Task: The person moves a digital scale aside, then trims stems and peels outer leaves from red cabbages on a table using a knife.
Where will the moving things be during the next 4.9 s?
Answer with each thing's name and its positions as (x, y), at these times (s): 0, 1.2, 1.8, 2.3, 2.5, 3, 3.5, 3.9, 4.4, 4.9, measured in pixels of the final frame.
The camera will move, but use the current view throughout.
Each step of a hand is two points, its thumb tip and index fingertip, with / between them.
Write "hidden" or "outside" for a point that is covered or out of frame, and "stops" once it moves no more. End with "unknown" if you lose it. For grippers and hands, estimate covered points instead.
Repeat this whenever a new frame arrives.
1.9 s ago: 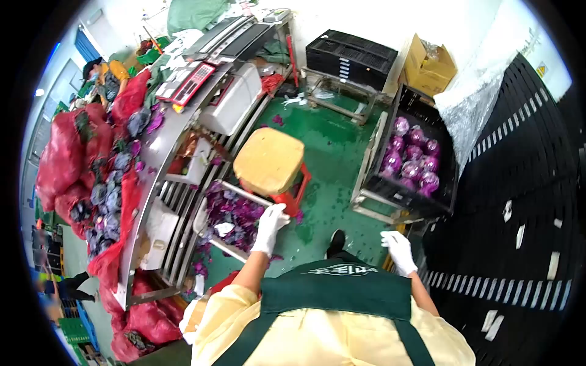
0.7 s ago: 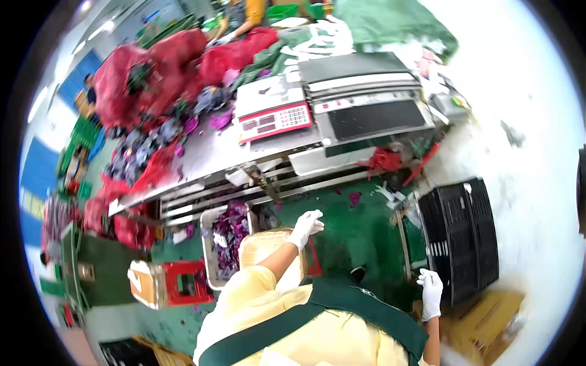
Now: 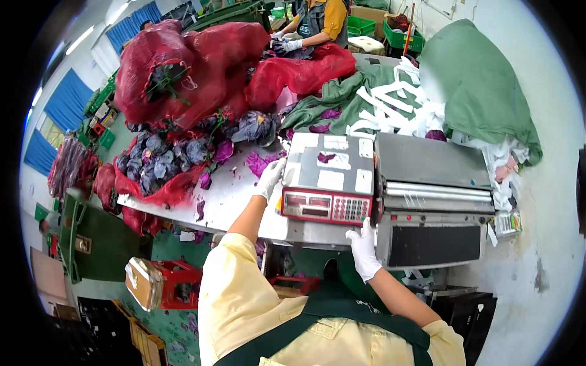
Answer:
red and grey digital scale: (330, 176) (328, 154) (478, 298) (456, 343) (457, 345) (466, 354) stops
curved steel knife: hidden hidden hidden hidden hidden hidden hidden (494, 201) (490, 191) (480, 170)
red stool with tan padded seat: (293, 285) (293, 285) (293, 285) (293, 285) (293, 285) (293, 285) (293, 285) (293, 285) (293, 285) (277, 320)
left hand: (287, 162)/(289, 165) (251, 122)/(262, 126) (502, 287)/(493, 286) (482, 330)/(478, 323) (483, 331)/(479, 320) (437, 293)/(435, 283) (368, 289)/(365, 284) (390, 278)/(386, 274) (362, 301)/(359, 300) (290, 321)/(293, 320)
right hand: (350, 234)/(370, 219) (369, 149)/(375, 140) (500, 340)/(498, 334) outside outside (495, 233)/(493, 232) (486, 212)/(485, 209) (509, 191)/(509, 187) (527, 185)/(524, 180) (463, 207)/(458, 199)

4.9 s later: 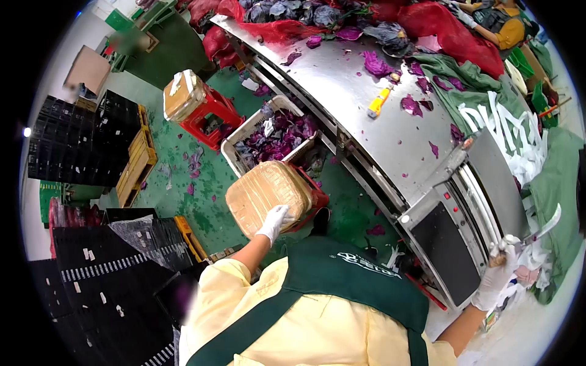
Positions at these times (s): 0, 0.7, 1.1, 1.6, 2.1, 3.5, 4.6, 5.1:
curved steel knife: (542, 229) (530, 139) (460, 65) (340, 75) (332, 90) (364, 83) (421, 166) (429, 162)
red stool with tan padded seat: (270, 197) (265, 195) (258, 187) (260, 183) (267, 167) hidden hidden hidden
orange utility knife: (379, 102) (379, 102) (379, 102) (379, 102) (379, 102) (379, 102) (418, 158) (424, 155)
bright purple cabbage leaf scraps: (376, 65) (376, 65) (376, 65) (376, 65) (376, 65) (376, 65) (376, 65) (324, 38)
left hand: (286, 203)/(288, 205) (273, 189)/(274, 193) (266, 173)/(257, 175) (263, 162)/(251, 167) (298, 153)/(284, 157) (337, 25)/(341, 23) (431, 109)/(439, 102) (313, 70)/(319, 59)
right hand: (510, 242)/(511, 232) (513, 168)/(509, 157) (449, 104)/(444, 96) (336, 94)/(335, 91) (330, 98)/(330, 91) (359, 95)/(364, 96) (408, 160)/(412, 164) (412, 159)/(413, 164)

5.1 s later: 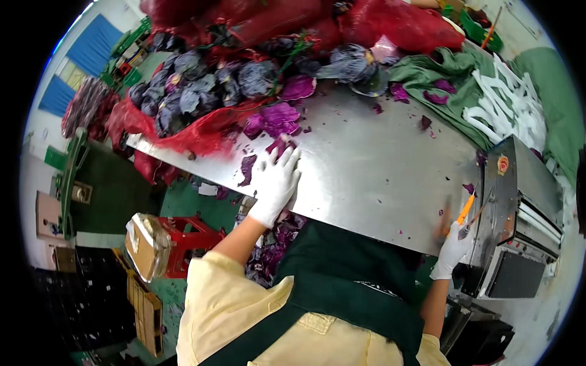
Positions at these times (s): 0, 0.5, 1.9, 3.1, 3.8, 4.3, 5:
curved steel knife: (476, 216) (445, 116) (390, 122) (362, 150) (363, 142) (361, 127) (358, 179)
red cabbage head: (353, 64) (353, 64) (334, 150) (344, 153) (358, 153) (329, 160) (322, 162)
left hand: (288, 177)/(288, 158) (300, 73)/(307, 68) (343, 142)/(324, 116) (353, 166)/(336, 123) (366, 172)/(356, 131) (321, 132)/(310, 123) (310, 148)/(304, 131)
right hand: (458, 223)/(460, 226) (416, 108)/(416, 107) (366, 153)/(374, 144) (368, 176)/(376, 173) (373, 163)/(374, 161) (357, 153)/(358, 145) (373, 199)/(378, 201)

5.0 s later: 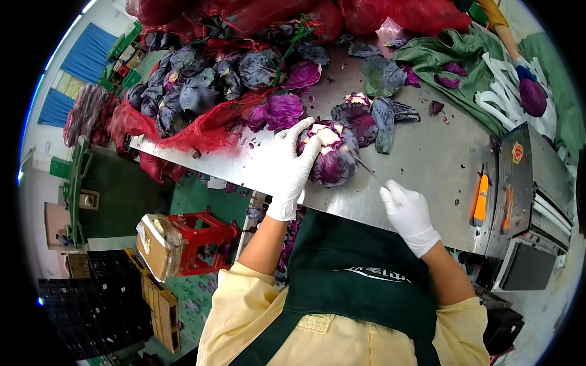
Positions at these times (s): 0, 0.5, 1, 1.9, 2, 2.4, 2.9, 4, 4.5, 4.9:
curved steel knife: (368, 170) (414, 158) (374, 176) (375, 122) (375, 117) (372, 142) (366, 177) (373, 128) (347, 153) (340, 167)
red cabbage head: (329, 154) (330, 161) (329, 158) (335, 160) (326, 162) (321, 168) (329, 169) (337, 181) (336, 188) (334, 187)
left hand: (316, 140)/(308, 122) (323, 149)/(308, 131) (321, 140)/(313, 128) (329, 145)/(316, 131) (314, 148)/(303, 134) (300, 156)/(284, 137) (319, 146)/(324, 131) (319, 172)/(312, 148) (338, 190)/(305, 155) (344, 190)/(313, 160)
right hand: (386, 191)/(391, 193) (419, 162)/(419, 153) (382, 195)/(388, 199) (367, 151)/(366, 138) (386, 138)/(383, 133) (407, 129)/(407, 116) (376, 195)/(380, 198) (386, 138)/(382, 136) (364, 176)/(363, 154) (362, 184)/(361, 160)

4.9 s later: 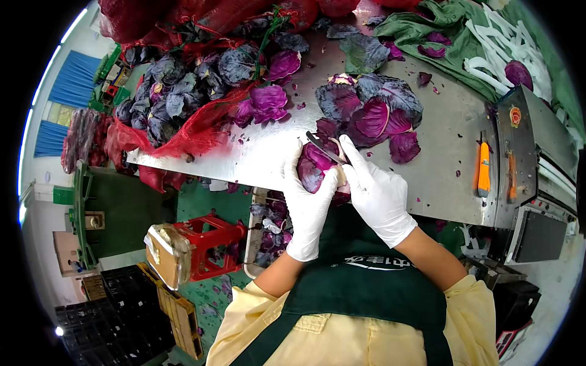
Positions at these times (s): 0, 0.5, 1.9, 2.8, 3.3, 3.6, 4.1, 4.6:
curved steel knife: (326, 149) (369, 100) (350, 164) (348, 91) (316, 119) (305, 140) (306, 136) (321, 137)
red cabbage head: (324, 170) (299, 177) (305, 153) (301, 161) (307, 163) (304, 161) (308, 162) (311, 163)
left hand: (335, 172)/(298, 146) (284, 180)/(267, 156) (294, 143)/(278, 128) (280, 160)/(265, 137) (314, 166)/(276, 140) (315, 165)/(276, 142) (319, 168)/(279, 144) (320, 170)/(281, 143)
right hand: (351, 164)/(347, 139) (392, 115)/(392, 100) (374, 178)/(388, 184) (359, 101)/(360, 103) (332, 146)/(330, 126) (330, 151)/(326, 130) (322, 155)/(331, 127) (336, 133)/(340, 131)

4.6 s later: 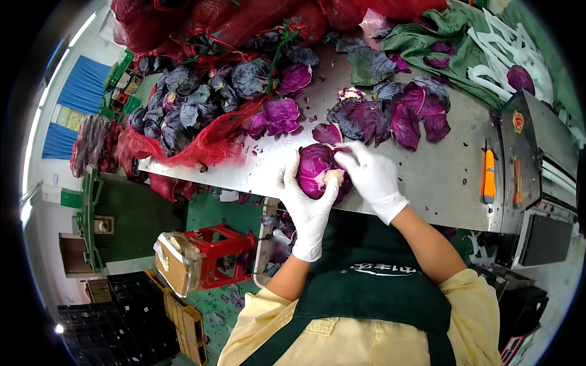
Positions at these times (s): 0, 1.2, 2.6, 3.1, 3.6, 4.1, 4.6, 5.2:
curved steel knife: (333, 148) (339, 125) (321, 141) (349, 114) (325, 154) (356, 118) (333, 147) (325, 152)
red cabbage head: (323, 173) (306, 180) (326, 164) (326, 174) (328, 171) (310, 170) (320, 168) (326, 168)
left hand: (332, 180)/(295, 154) (297, 186)/(277, 156) (343, 177)/(305, 138) (337, 199)/(292, 151) (344, 186)/(300, 148) (316, 193)/(280, 155) (333, 182)/(295, 148) (343, 183)/(307, 143)
right hand: (347, 145)/(350, 143) (350, 134)/(359, 138) (342, 148)/(338, 129) (362, 118)/(362, 116) (347, 163)/(346, 146) (367, 137)/(375, 137) (340, 161)/(336, 134) (345, 162)/(341, 139)

